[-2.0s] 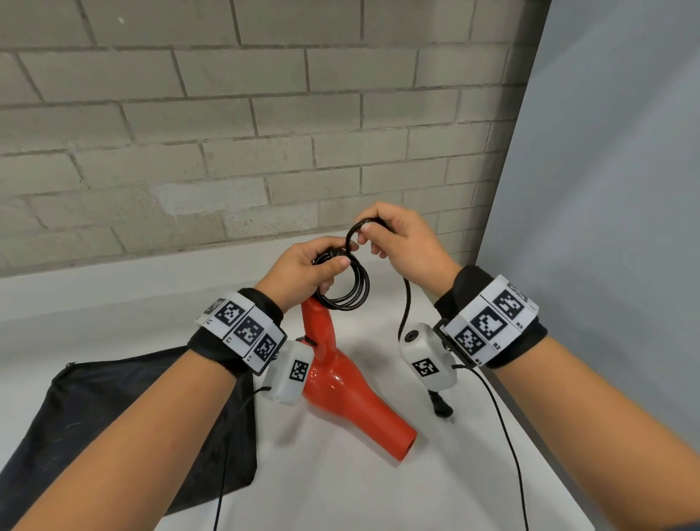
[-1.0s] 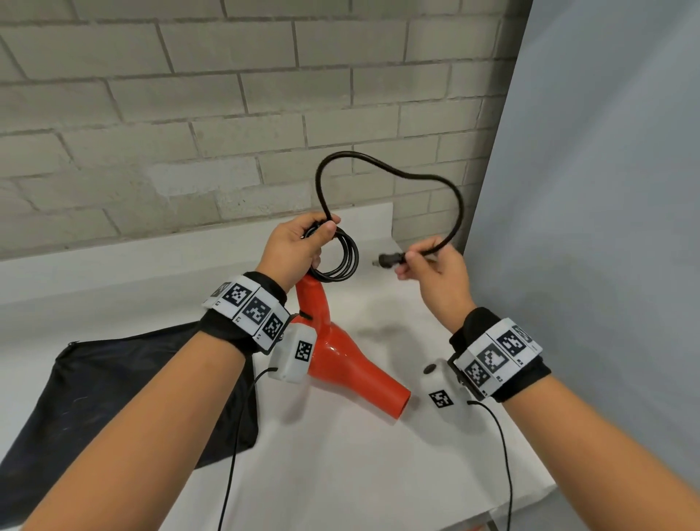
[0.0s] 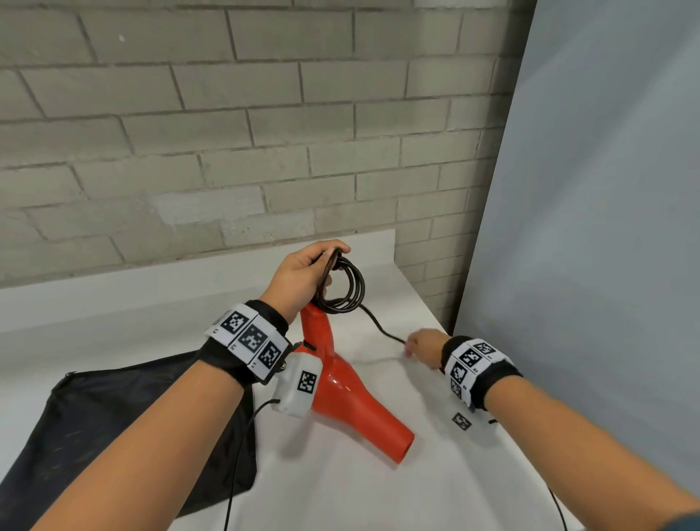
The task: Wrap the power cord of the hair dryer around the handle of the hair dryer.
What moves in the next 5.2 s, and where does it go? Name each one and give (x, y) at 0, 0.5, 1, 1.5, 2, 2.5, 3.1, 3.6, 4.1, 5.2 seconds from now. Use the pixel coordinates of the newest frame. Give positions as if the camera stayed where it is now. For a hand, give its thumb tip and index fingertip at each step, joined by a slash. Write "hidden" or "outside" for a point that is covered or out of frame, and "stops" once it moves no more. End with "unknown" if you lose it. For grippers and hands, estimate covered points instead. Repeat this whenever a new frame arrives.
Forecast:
left hand: (332, 251)/(351, 251) (342, 252)/(355, 250) (358, 266)/(362, 262) (355, 270)/(367, 246) (344, 259)/(353, 253) (343, 263)/(349, 254) (339, 255)/(349, 251) (351, 257)/(363, 260) (336, 252)/(351, 252) (350, 269)/(359, 260)
right hand: (407, 345)/(407, 348) (351, 315)/(334, 304) (389, 231)/(379, 237) (374, 215)/(359, 217) (393, 280)/(391, 270) (386, 336)/(383, 343) (404, 255)/(413, 252) (359, 285)/(370, 275) (378, 307)/(376, 321) (380, 240)/(374, 249)

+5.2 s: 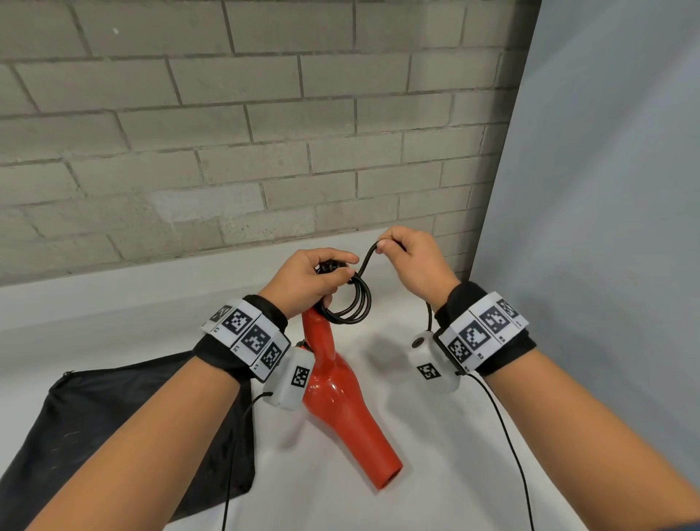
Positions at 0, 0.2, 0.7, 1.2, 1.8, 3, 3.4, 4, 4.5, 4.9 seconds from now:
black power cord with plug: (345, 294) (348, 297) (351, 286) (350, 281) (348, 277) (351, 289) (349, 291) (361, 292) (355, 285) (347, 288)
left hand: (350, 268)/(359, 259) (357, 274)/(369, 260) (350, 261)/(357, 254) (346, 255)/(355, 251) (341, 242)/(354, 243) (346, 255)/(358, 260) (353, 261)/(357, 264) (367, 267)/(376, 257) (350, 260)/(360, 250) (342, 256)/(361, 254)
right hand: (381, 239)/(375, 248) (372, 232)/(364, 243) (391, 266)/(388, 274) (407, 333)/(406, 339) (369, 275)/(364, 273) (407, 337)/(389, 334) (369, 293)/(363, 304) (392, 233)/(382, 243) (370, 261)/(357, 258) (361, 274)/(358, 266)

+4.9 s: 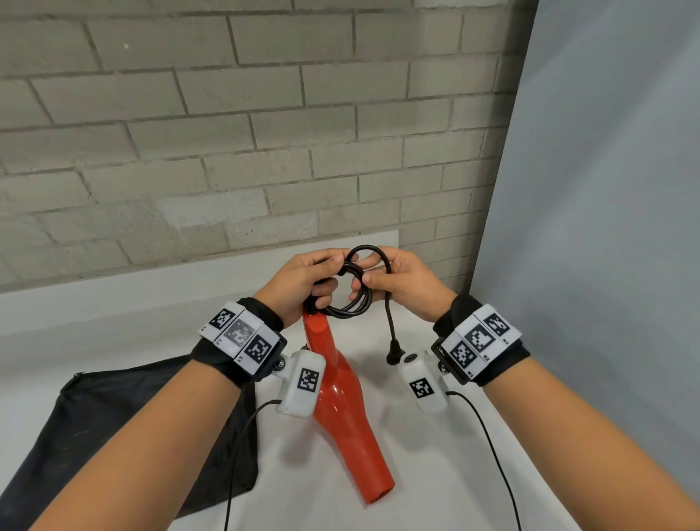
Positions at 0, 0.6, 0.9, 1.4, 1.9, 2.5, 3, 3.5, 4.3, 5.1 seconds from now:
red hair dryer: (341, 401) (339, 400) (344, 399) (349, 405) (350, 404) (356, 405) (360, 408) (344, 409) (345, 403) (351, 405)
black power cord with plug: (347, 289) (341, 285) (343, 282) (355, 285) (356, 289) (358, 285) (368, 289) (359, 293) (358, 281) (365, 281)
left hand: (342, 258)/(360, 256) (334, 254)/(342, 251) (336, 249)/(345, 250) (353, 253)/(365, 255) (351, 251)/(367, 251) (363, 267)/(367, 257) (376, 263)/(377, 262) (365, 273)/(374, 251) (352, 249)/(362, 249) (363, 245)/(377, 247)
right hand: (360, 276)/(357, 268) (409, 320)/(403, 325) (407, 260)/(410, 251) (352, 283)/(364, 272) (358, 300)/(363, 296) (368, 316)/(351, 310) (393, 252)/(387, 259) (373, 240)/(369, 246) (421, 253)/(411, 251) (373, 280)/(372, 275)

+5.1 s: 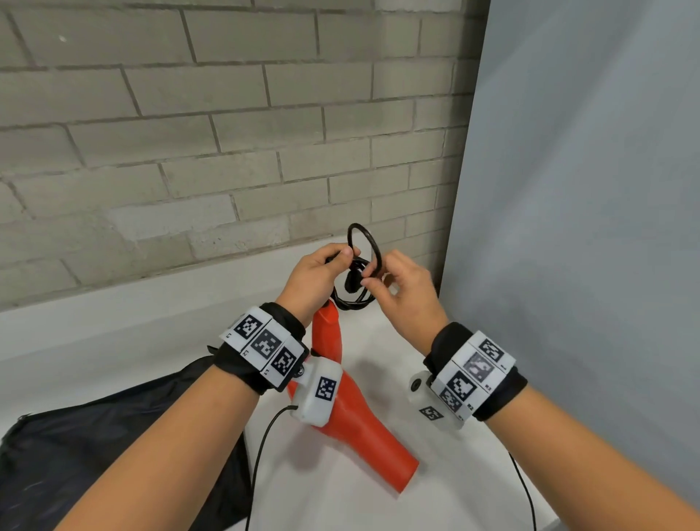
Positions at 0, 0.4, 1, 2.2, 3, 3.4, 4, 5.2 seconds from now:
red hair dryer: (350, 409) (350, 415) (347, 416) (337, 409) (338, 420) (338, 418) (340, 416) (343, 408)
black power cord with plug: (353, 281) (356, 280) (352, 286) (333, 281) (341, 287) (344, 290) (341, 291) (337, 281)
left hand: (349, 246)/(362, 247) (355, 257)/(369, 249) (363, 275)/(366, 258) (333, 260)/(337, 252) (340, 258)/(350, 256) (342, 265)/(356, 258) (354, 279)/(353, 268) (337, 256)/(344, 252)
right hand: (362, 280)/(361, 275) (350, 284)/(349, 263) (374, 278)/(365, 284) (387, 296)/(380, 294) (340, 281)/(355, 279) (340, 290)/(335, 273) (375, 257)/(374, 263) (366, 296)/(351, 268)

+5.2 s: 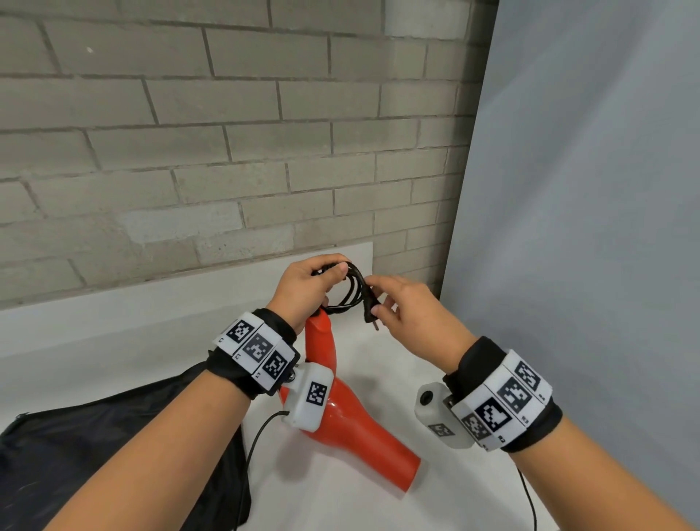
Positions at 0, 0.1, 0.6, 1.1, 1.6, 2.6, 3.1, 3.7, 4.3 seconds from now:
red hair dryer: (346, 414) (345, 416) (346, 422) (346, 425) (347, 421) (345, 419) (348, 421) (370, 384) (397, 341)
black power cord with plug: (343, 288) (342, 288) (349, 296) (356, 298) (356, 298) (354, 299) (348, 292) (350, 290) (325, 381)
left hand: (344, 265)/(351, 261) (342, 263)/(352, 259) (346, 265)/(360, 266) (363, 260)/(373, 269) (367, 289)/(374, 269) (371, 287)/(371, 277) (358, 274)/(358, 271) (349, 271)/(353, 270) (317, 410)/(329, 394)
right hand: (372, 304)/(357, 277) (362, 306)/(351, 277) (352, 287)/(351, 269) (355, 294)/(363, 279) (373, 318)/(348, 268) (383, 285)/(361, 276) (369, 428)/(368, 383) (393, 422)/(393, 382) (416, 386)/(424, 337)

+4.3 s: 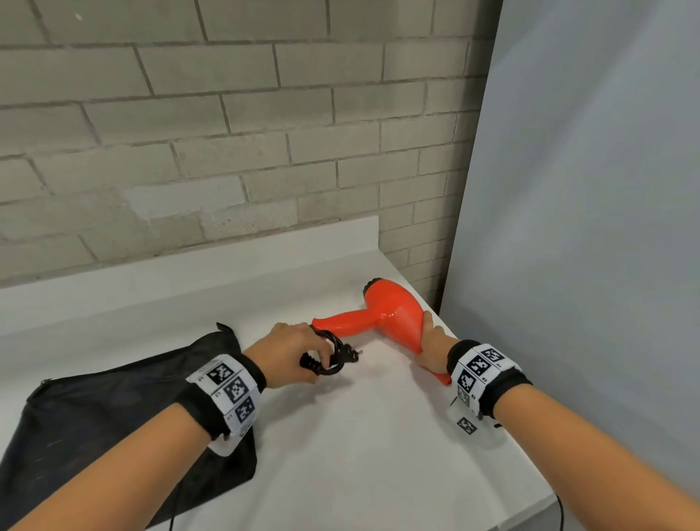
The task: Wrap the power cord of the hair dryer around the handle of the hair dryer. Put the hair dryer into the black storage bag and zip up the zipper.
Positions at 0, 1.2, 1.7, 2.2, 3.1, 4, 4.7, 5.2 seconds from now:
red hair dryer: (398, 313) (381, 312) (365, 306) (358, 309) stops
black power cord with plug: (327, 351) (309, 371) (299, 378) (299, 378) (299, 378) (299, 378) hidden hidden
black zippered storage bag: (129, 422) (129, 422) (129, 422) (135, 430) (249, 373) (266, 328) (285, 330) (246, 350)
left hand: (318, 379)/(330, 364) (304, 373)/(312, 352) (270, 365)/(273, 348) (206, 351)/(203, 348) (249, 329)/(251, 325) (243, 306)/(234, 315) (251, 369)/(292, 344) (232, 325)/(229, 327)
right hand: (418, 357)/(427, 309) (412, 362)/(413, 308) (386, 349)/(395, 313) (239, 350)/(227, 327) (325, 303)/(303, 308) (343, 303)/(332, 290) (375, 299)/(372, 273) (316, 344)/(307, 341)

